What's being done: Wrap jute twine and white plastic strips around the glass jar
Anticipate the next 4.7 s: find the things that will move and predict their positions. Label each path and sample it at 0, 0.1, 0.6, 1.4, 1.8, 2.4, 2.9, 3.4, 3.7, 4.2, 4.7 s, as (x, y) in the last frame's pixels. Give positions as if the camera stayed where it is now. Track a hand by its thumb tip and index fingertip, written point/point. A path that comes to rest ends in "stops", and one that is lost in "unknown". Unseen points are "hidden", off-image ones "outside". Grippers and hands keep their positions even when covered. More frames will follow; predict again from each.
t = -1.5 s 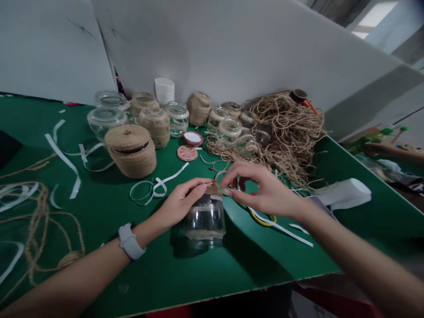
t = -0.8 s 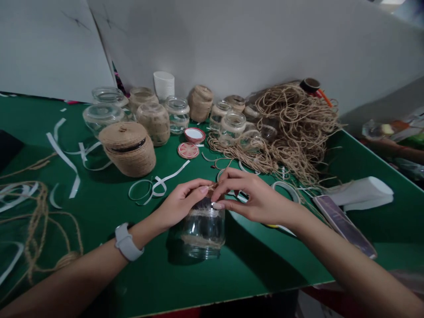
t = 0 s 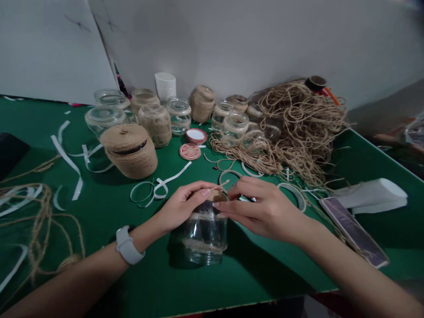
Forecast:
glass jar partly wrapped in twine: (206, 228) (206, 227) (206, 228) (204, 228) (205, 228) (199, 225) (183, 225) (179, 224) (181, 225) (191, 227) (205, 231)
white plastic strip: hidden hidden hidden hidden hidden (207, 204) (195, 203) (191, 201) (193, 202) (196, 204) (213, 208)
left hand: (212, 189)/(221, 190) (212, 190)/(221, 190) (212, 190)/(221, 190) (211, 189)/(221, 189) (211, 190)/(221, 190) (197, 186)/(211, 188) (200, 192)/(203, 186) (197, 201)/(202, 183) (200, 198)/(201, 187) (196, 178)/(209, 185) (207, 208)/(216, 192)
right hand: (223, 211)/(219, 210) (222, 211)/(220, 210) (224, 212)/(222, 213) (221, 213)/(218, 213) (222, 214)/(219, 213) (222, 206)/(217, 186) (208, 204)/(210, 198) (201, 202)/(201, 191) (198, 200)/(201, 191) (210, 202)/(209, 190) (220, 201)/(216, 190)

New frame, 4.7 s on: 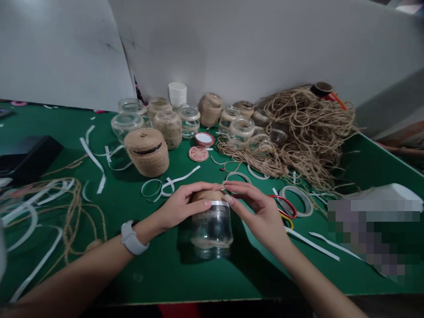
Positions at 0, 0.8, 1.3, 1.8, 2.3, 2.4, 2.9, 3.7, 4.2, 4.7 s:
glass jar partly wrapped in twine: (211, 223) (215, 227) (214, 228) (214, 228) (210, 227) (207, 227) (200, 229) stops
white plastic strip: (219, 203) (222, 207) (222, 207) (222, 208) (221, 209) (221, 210) (223, 221) (222, 222) (224, 222) (226, 223)
left hand: (213, 203)/(221, 189) (219, 201)/(228, 192) (218, 200)/(225, 192) (218, 200)/(225, 191) (219, 199)/(223, 189) (219, 198)/(220, 193) (219, 197)/(224, 197) stops
right hand: (225, 197)/(221, 188) (226, 207)/(217, 209) (226, 207)/(222, 208) (227, 207)/(226, 209) (228, 212)/(224, 214) (226, 212)/(222, 214) (222, 213)/(217, 217) (226, 219)/(223, 224) (222, 216)/(219, 220) (226, 213)/(222, 221)

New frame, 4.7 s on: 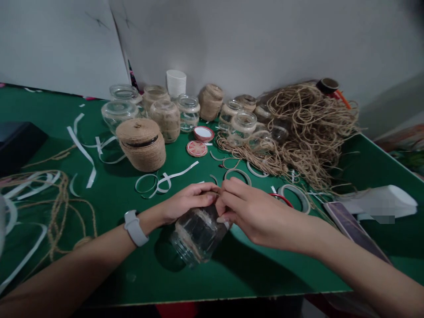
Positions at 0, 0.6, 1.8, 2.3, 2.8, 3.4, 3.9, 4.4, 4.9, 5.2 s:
glass jar partly wrapped in twine: (198, 231) (198, 229) (207, 236) (204, 224) (210, 203) (208, 205) (201, 208) (213, 208) stops
white plastic strip: (227, 223) (227, 223) (235, 199) (229, 182) (198, 162) stops
left hand: (221, 198)/(225, 197) (221, 197)/(225, 196) (226, 237)/(223, 189) (212, 216)/(213, 191) (207, 193)/(212, 165) (191, 158)/(193, 151) (208, 209)/(213, 173) (209, 213)/(220, 177) (209, 195)/(219, 183) (203, 189)/(216, 181)
right hand: (227, 213)/(223, 221) (229, 216)/(224, 220) (237, 183)/(237, 189) (245, 204)/(239, 186) (230, 184)/(220, 174) (223, 177)/(212, 173) (218, 191)/(210, 175) (224, 196)/(223, 176) (233, 197)/(228, 198) (228, 195)/(229, 203)

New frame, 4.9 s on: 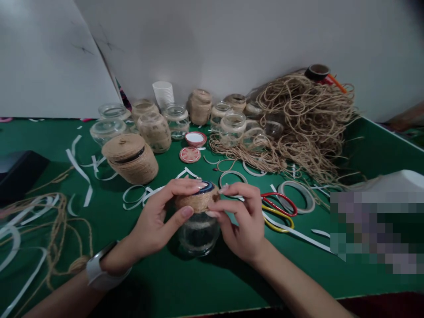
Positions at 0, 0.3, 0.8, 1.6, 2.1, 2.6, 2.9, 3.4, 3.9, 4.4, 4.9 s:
glass jar partly wrapped in twine: (197, 219) (196, 217) (196, 218) (188, 228) (187, 233) (196, 220) (191, 231) (184, 230) (193, 225) (194, 223) (190, 227)
left hand: (193, 207)/(202, 193) (188, 200)/(199, 191) (194, 211)/(196, 200) (195, 213)/(202, 191) (190, 212)/(200, 197) (198, 214)/(196, 191) (197, 214)/(203, 195) (192, 207)/(191, 194) (193, 202)/(196, 189) (196, 206)/(199, 189) (189, 212)/(192, 194)
right hand: (217, 206)/(212, 208) (214, 203)/(216, 212) (224, 190)/(226, 198) (214, 204)/(210, 212) (211, 202)/(207, 210) (220, 197)/(216, 203) (216, 200)/(212, 206) (210, 201)/(209, 211) (216, 194)/(214, 205) (217, 200)/(212, 201) (218, 201)/(215, 210)

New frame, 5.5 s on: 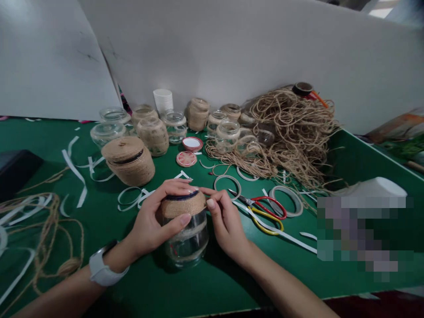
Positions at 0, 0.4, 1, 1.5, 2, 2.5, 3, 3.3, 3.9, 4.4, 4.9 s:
left hand: (189, 211)/(191, 196) (196, 212)/(197, 189) (192, 204)/(194, 188) (188, 207)/(193, 192) (193, 204)/(193, 190) (191, 200)/(191, 188) (191, 198)/(192, 187) (189, 198)/(191, 189) (185, 193)/(187, 188) (180, 199)/(187, 193) (186, 194)/(192, 192)
right hand: (210, 200)/(207, 208) (211, 199)/(211, 207) (211, 198)/(211, 206) (207, 200)/(207, 209) (206, 202)/(212, 208) (203, 204)/(209, 212) (205, 200)/(210, 210) (203, 201)/(208, 210) (200, 198)/(202, 191) (196, 204)/(194, 191) (211, 186)/(206, 183)

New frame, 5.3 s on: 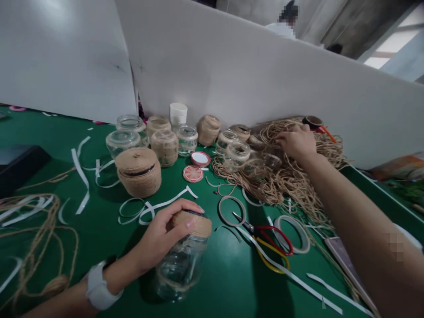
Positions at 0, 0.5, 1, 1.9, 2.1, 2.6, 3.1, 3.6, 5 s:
glass jar partly wrapped in twine: (184, 254) (182, 254) (185, 246) (184, 247) (185, 246) (187, 245) (187, 244) (184, 244) (189, 243)
long jute twine strand: (278, 141) (285, 146) (297, 156) (253, 199) stops
left hand: (195, 219)/(201, 215) (196, 220)/(203, 216) (189, 214)/(192, 207) (186, 206)/(192, 207) (186, 205)/(193, 207) (199, 227)/(193, 207) (199, 225)/(193, 208) (194, 216)/(188, 208) (196, 220)/(190, 206)

